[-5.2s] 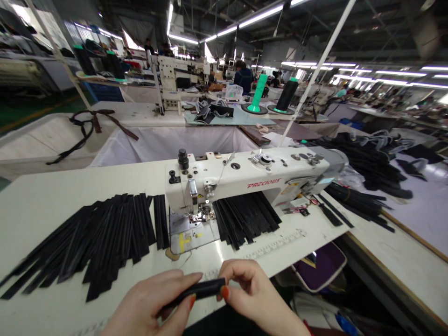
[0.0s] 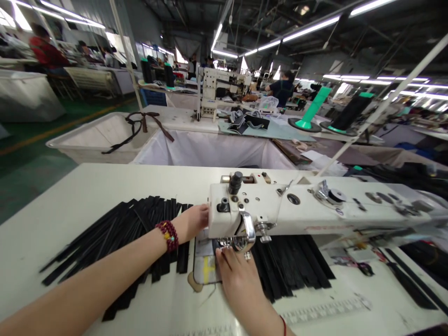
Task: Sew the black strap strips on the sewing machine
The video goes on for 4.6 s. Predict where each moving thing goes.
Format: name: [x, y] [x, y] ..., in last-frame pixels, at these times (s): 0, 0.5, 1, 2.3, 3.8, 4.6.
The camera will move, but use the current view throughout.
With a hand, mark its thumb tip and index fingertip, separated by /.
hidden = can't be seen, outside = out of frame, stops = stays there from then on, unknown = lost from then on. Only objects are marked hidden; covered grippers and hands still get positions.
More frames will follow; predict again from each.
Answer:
black strap strip: [214, 245] [177, 262] [221, 289] [222, 287] [219, 250] hidden
right hand: [226, 261]/[216, 254] [219, 299]/[208, 290] [238, 334]/[223, 318] outside/[221, 325] [226, 257]/[219, 250] [282, 290]/[275, 276]

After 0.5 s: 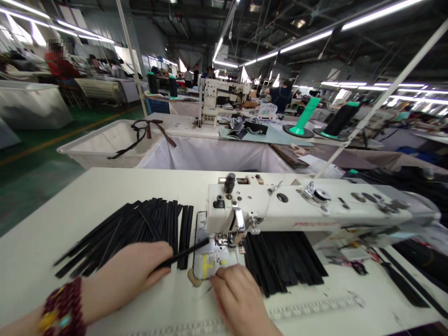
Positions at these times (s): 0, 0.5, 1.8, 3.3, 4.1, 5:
black strap strip: [178, 256] [218, 279] [219, 279] [217, 246] hidden [182, 219]
black strap strip: hidden hidden hidden hidden [269, 268] [241, 284]
left hand: [172, 263]/[172, 266] [204, 271]/[213, 257] [211, 280]/[217, 263] [210, 258]/[211, 253] [212, 257]/[212, 248] [188, 247]/[195, 246]
right hand: [216, 288]/[207, 282] [233, 320]/[220, 308] [221, 329]/[218, 315] [224, 254]/[217, 248] [275, 283]/[270, 271] unknown

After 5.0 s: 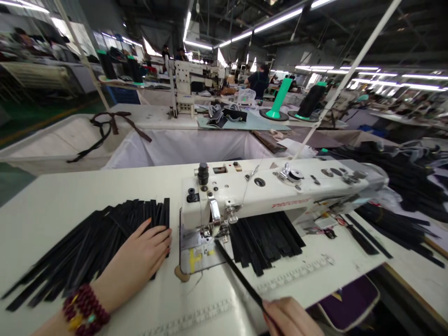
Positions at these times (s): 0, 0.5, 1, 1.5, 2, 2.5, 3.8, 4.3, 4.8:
black strap strip: [228, 271] [213, 283] [210, 278] [206, 274] [208, 277] [207, 267] [200, 241] [173, 235] [202, 286]
left hand: [171, 247]/[179, 244] [190, 261]/[199, 246] [195, 265]/[203, 248] [198, 264]/[204, 249] [199, 271]/[205, 255] [198, 257]/[201, 246] unknown

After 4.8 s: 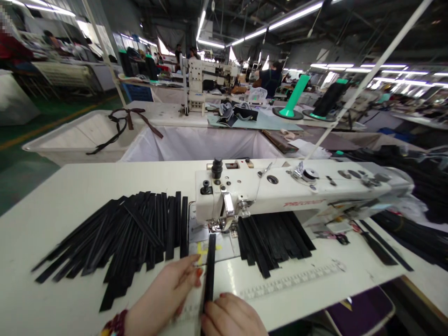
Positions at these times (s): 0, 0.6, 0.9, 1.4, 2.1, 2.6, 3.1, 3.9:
black strap strip: [209, 277] [212, 262] [212, 260] [213, 262] [211, 247] [210, 239] [212, 239] hidden
left hand: [198, 265]/[205, 261] [202, 261]/[208, 244] [206, 256]/[208, 243] [205, 262]/[210, 245] [205, 250]/[206, 243] [203, 246]/[203, 245] [204, 244]/[204, 242] [200, 236]/[207, 230]
right hand: [217, 316]/[204, 315] [223, 290]/[213, 285] [222, 285]/[213, 281] [219, 303]/[215, 292] [218, 273]/[214, 267] [219, 248]/[213, 244] [220, 244]/[214, 239] [246, 280]/[235, 275]

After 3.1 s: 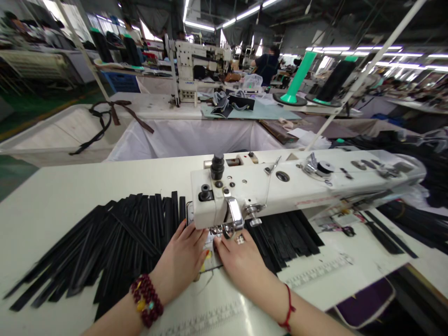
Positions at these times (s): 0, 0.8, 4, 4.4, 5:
left hand: [205, 247]/[205, 245] [201, 240]/[208, 231] outside/[308, 307] outside/[252, 316] outside/[236, 310]
right hand: [223, 247]/[216, 241] [254, 286]/[242, 281] unknown

